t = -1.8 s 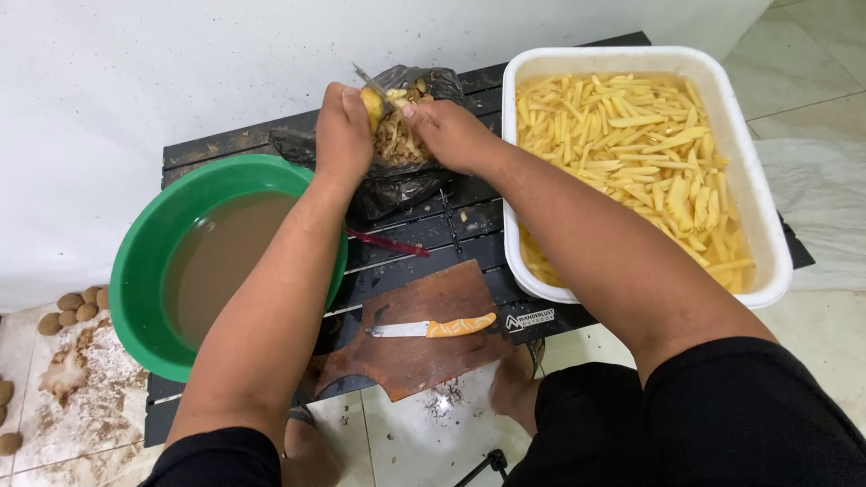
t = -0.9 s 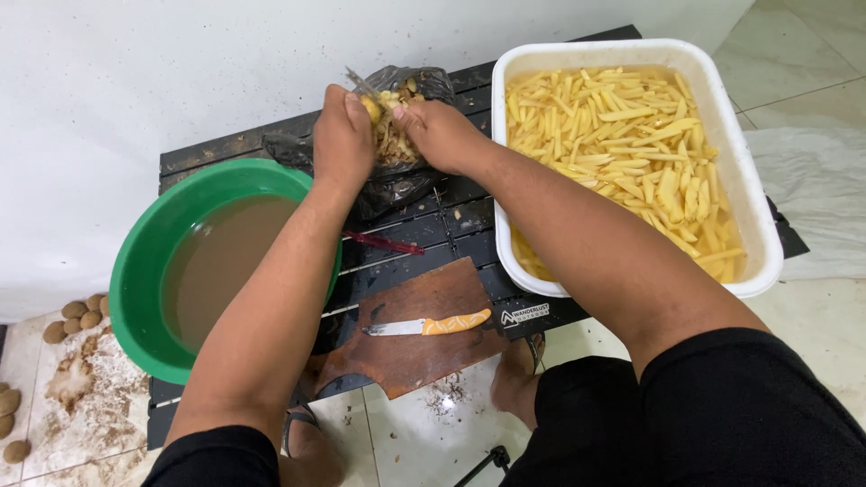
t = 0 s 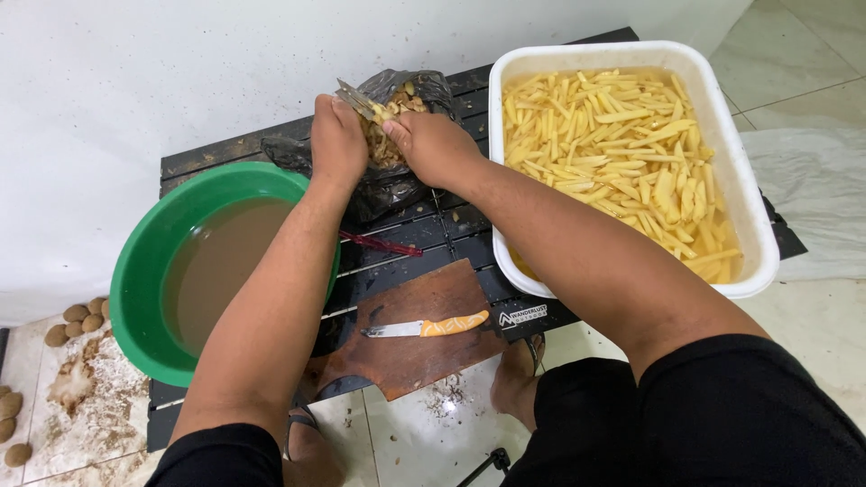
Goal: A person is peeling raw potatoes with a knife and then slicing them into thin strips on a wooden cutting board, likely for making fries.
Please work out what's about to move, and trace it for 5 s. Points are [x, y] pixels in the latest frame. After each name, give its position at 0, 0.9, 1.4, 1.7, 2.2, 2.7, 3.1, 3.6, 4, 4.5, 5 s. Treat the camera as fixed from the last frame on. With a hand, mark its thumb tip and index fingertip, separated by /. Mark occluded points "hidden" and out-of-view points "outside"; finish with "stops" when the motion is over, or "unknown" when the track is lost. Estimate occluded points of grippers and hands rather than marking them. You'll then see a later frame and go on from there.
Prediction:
partly peeled potato: hidden [336, 105] [391, 130] [389, 129] [388, 128] [338, 104] [337, 107] [356, 110] [366, 104] [340, 99] [366, 109]
metal vegetable peeler: [365, 106] [373, 86] [387, 91] [396, 85] [399, 88] [357, 102] [355, 98] [351, 79] [364, 74] [353, 102] [359, 82]
left hand: [329, 101]/[344, 111] [312, 74]/[348, 93] [410, 134]/[404, 111] [403, 133]/[389, 111] [404, 131]/[389, 119] [326, 89]/[340, 103] [321, 87]/[335, 102] [334, 87]/[353, 93] [336, 89]/[366, 94] [320, 92]/[334, 83] [343, 98]/[362, 96]
right hand: [386, 122]/[406, 150] [393, 111]/[420, 131] [413, 122]/[417, 119] [415, 113]/[429, 113] [417, 113]/[429, 117] [382, 126]/[402, 129] [381, 120]/[407, 130] [373, 100]/[399, 123] [389, 83]/[406, 122] [375, 123]/[404, 140] [379, 94]/[400, 127]

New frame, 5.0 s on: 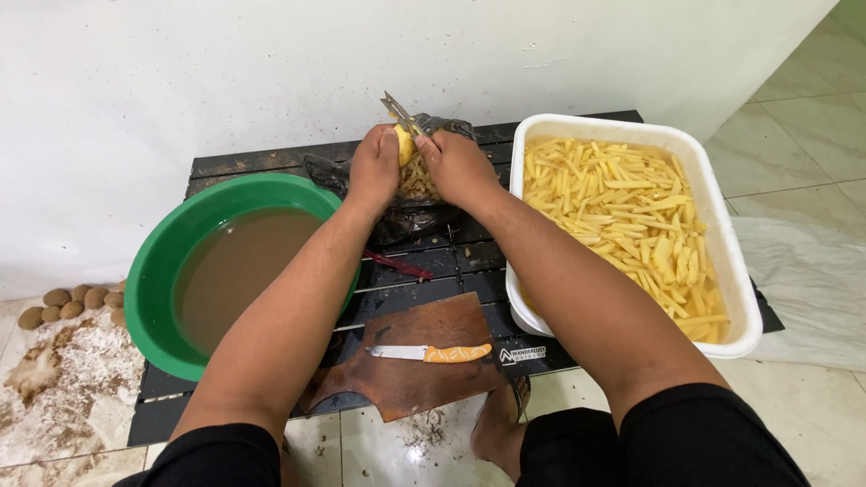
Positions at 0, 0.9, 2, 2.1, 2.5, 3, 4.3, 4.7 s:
partly peeled potato: [403, 143] [379, 134] [398, 141] [407, 147] [393, 142] [403, 143] [391, 140] [398, 143]
metal vegetable peeler: [405, 119] [407, 132] [413, 124] [415, 124] [406, 130] [415, 128] stops
left hand: [386, 131]/[401, 131] [361, 123]/[378, 131] [408, 164]/[400, 131] [414, 172]/[408, 136] [406, 157]/[397, 131] stops
right hand: [421, 133]/[433, 163] [423, 147]/[439, 175] [431, 138]/[447, 172] [432, 131]/[444, 168] [422, 149]/[443, 174] [432, 145]/[453, 173] [437, 144]/[444, 175] [437, 148]/[439, 171]

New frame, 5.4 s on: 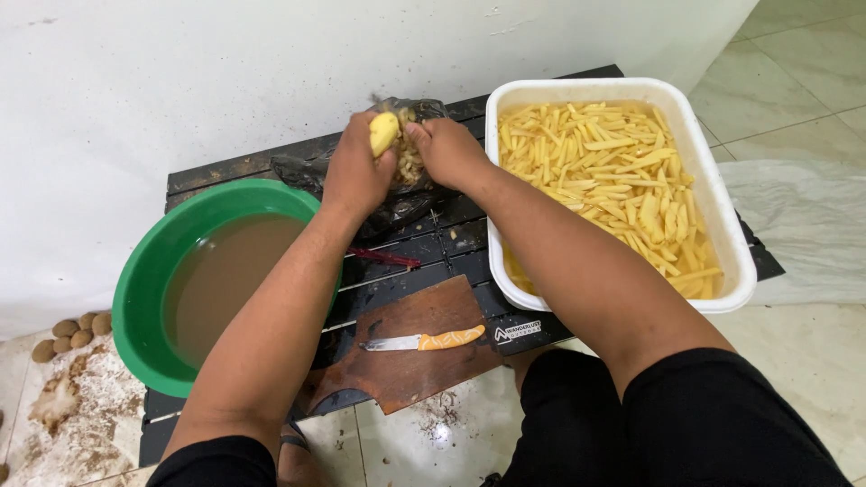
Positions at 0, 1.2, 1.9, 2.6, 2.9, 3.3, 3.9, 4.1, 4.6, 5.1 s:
partly peeled potato: [383, 133] [373, 126] [360, 126] [341, 106] [345, 116] [354, 118] [354, 123] [369, 128] [358, 124] [366, 127]
metal vegetable peeler: [394, 114] [383, 98] [387, 100] [388, 106] [375, 101] [371, 98] [369, 103] [382, 99] [372, 107] [388, 100]
left hand: [392, 151]/[379, 120] [380, 143]/[371, 115] [384, 134]/[365, 113] [361, 116]/[351, 112] [367, 123]/[357, 113] [375, 123]/[366, 112] [376, 128]/[366, 116] [384, 139]/[372, 119] [373, 127]/[360, 111] [382, 138]/[363, 113]
right hand: [409, 119]/[426, 153] [414, 109]/[421, 148] [416, 118]/[424, 149] [415, 118]/[418, 153] [406, 118]/[414, 150] [398, 118]/[414, 144] [392, 129]/[415, 145] [410, 112]/[421, 143] [392, 130]/[417, 145] [413, 112]/[426, 148]

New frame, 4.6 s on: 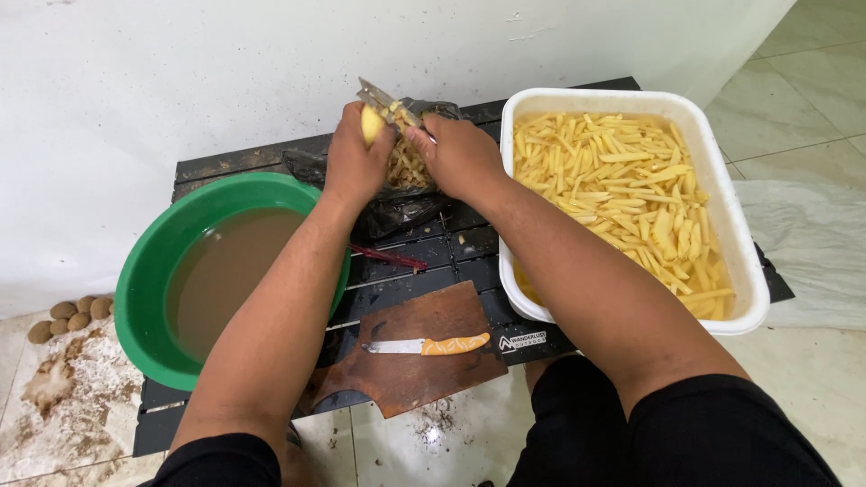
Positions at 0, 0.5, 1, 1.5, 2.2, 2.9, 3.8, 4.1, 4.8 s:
metal vegetable peeler: [388, 107] [405, 101] [396, 118] [407, 104] [394, 109] [379, 122] [408, 110] [378, 125] [409, 106]
left hand: [387, 127]/[375, 110] [396, 139]/[378, 113] [401, 145]/[379, 122] [393, 148]/[371, 118] [393, 142]/[372, 125] [381, 142]/[367, 118] [393, 139]/[374, 115] [382, 139]/[368, 122] [398, 136]/[378, 113]
right hand: [407, 131]/[431, 148] [430, 115]/[440, 151] [417, 128]/[432, 151] [433, 122]/[443, 150] [421, 124]/[432, 158] [399, 144]/[425, 160] [429, 120]/[440, 156] [398, 143]/[424, 164] [429, 119]/[439, 154]

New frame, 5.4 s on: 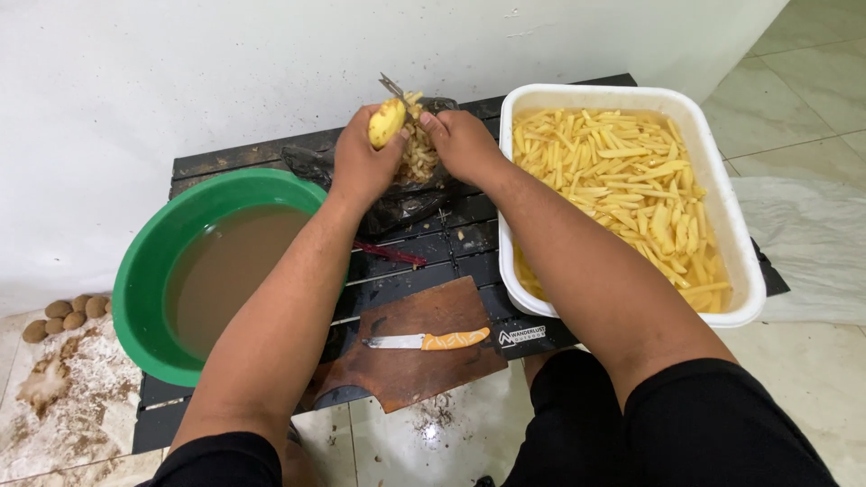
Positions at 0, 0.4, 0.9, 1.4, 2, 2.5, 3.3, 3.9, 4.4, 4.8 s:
partly peeled potato: [386, 122] [374, 118] [386, 126] [405, 135] [411, 145] [385, 136] [371, 132] [365, 128] [380, 125] [373, 126]
metal vegetable peeler: [403, 100] [383, 121] [407, 110] [409, 112] [416, 107] [417, 108] [384, 117] [388, 117] [402, 106] [386, 125]
left hand: [405, 133]/[390, 110] [378, 138]/[368, 117] [400, 135]/[382, 113] [408, 157]/[400, 85] [416, 170]/[410, 121] [395, 153]/[382, 132] [389, 143]/[378, 129] [396, 138]/[388, 130] [407, 144]/[385, 121] [389, 143]/[371, 118]
right hand: [427, 107]/[438, 145] [401, 136]/[424, 154] [429, 122]/[437, 150] [427, 142]/[442, 142] [433, 129]/[447, 131] [433, 127]/[447, 131] [409, 127]/[423, 136] [413, 132]/[432, 151] [427, 115]/[437, 148] [410, 135]/[430, 151]

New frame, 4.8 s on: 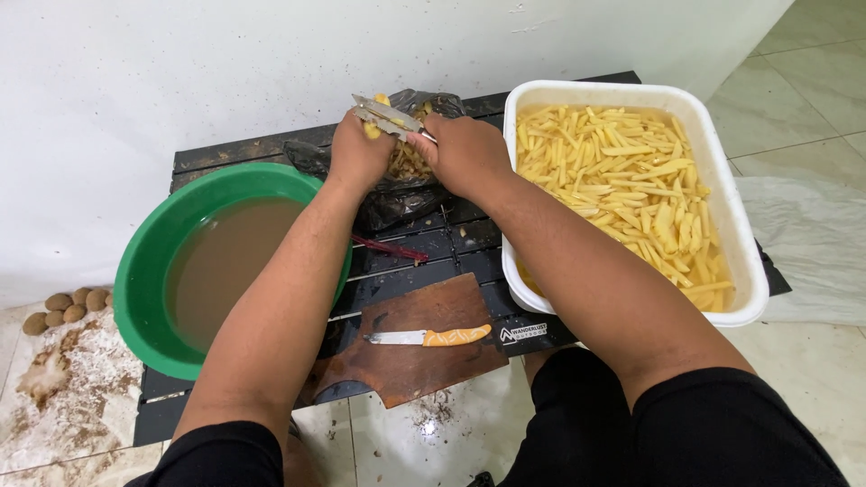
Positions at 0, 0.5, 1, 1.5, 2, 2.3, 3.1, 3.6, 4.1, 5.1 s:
partly peeled potato: [375, 119] [394, 123] [375, 114] [390, 124] [376, 113] [375, 117] [373, 110] [370, 111] [379, 112] [389, 112]
metal vegetable peeler: [388, 118] [412, 104] [388, 119] [404, 104] [385, 115] [386, 117] [383, 112] [389, 107] [384, 105] [407, 96]
left hand: [391, 136]/[373, 111] [406, 139]/[388, 105] [396, 129]/[369, 104] [405, 135]/[386, 111] [387, 130]/[373, 104] [386, 132]/[370, 104] [383, 127]/[367, 99] [392, 127]/[372, 103] [391, 127]/[384, 115] [402, 135]/[398, 106]
right hand: [413, 128]/[432, 144] [432, 112]/[442, 147] [413, 133]/[435, 153] [422, 124]/[444, 141] [414, 126]/[432, 158] [409, 127]/[433, 158] [410, 126]/[430, 154] [409, 131]/[433, 151] [411, 122]/[431, 142] [429, 106]/[445, 141]

